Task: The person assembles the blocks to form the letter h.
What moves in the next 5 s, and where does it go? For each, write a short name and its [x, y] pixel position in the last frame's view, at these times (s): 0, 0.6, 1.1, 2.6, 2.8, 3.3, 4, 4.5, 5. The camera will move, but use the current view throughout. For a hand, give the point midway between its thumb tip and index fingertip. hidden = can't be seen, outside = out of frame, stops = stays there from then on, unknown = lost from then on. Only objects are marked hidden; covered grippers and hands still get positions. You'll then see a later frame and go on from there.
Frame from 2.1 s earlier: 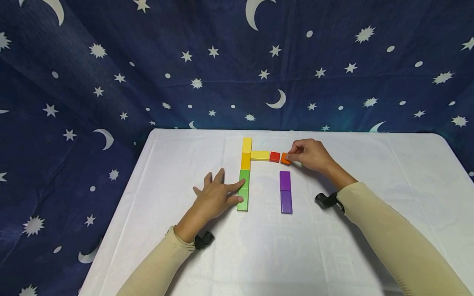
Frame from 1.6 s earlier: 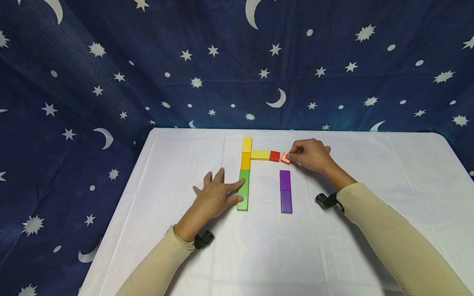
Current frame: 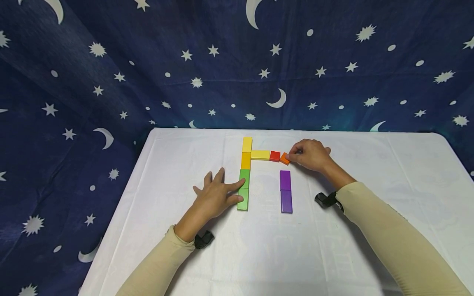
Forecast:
small green square block: [304, 163] [304, 163] [304, 163] [293, 162] [289, 163] [287, 167] stops
right hand: [292, 156] [293, 157] [298, 153] [297, 161] [294, 161] [291, 166] stops

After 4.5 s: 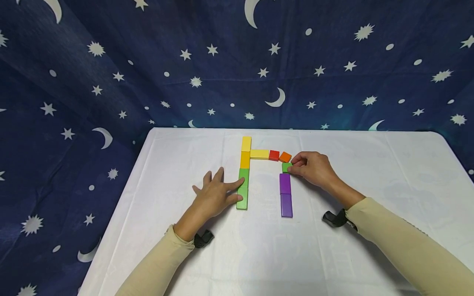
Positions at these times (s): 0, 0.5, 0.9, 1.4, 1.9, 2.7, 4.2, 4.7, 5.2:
right hand: [293, 168] [293, 167] [294, 168] [294, 168] [288, 177] [290, 185] [292, 185] [288, 206] [291, 206]

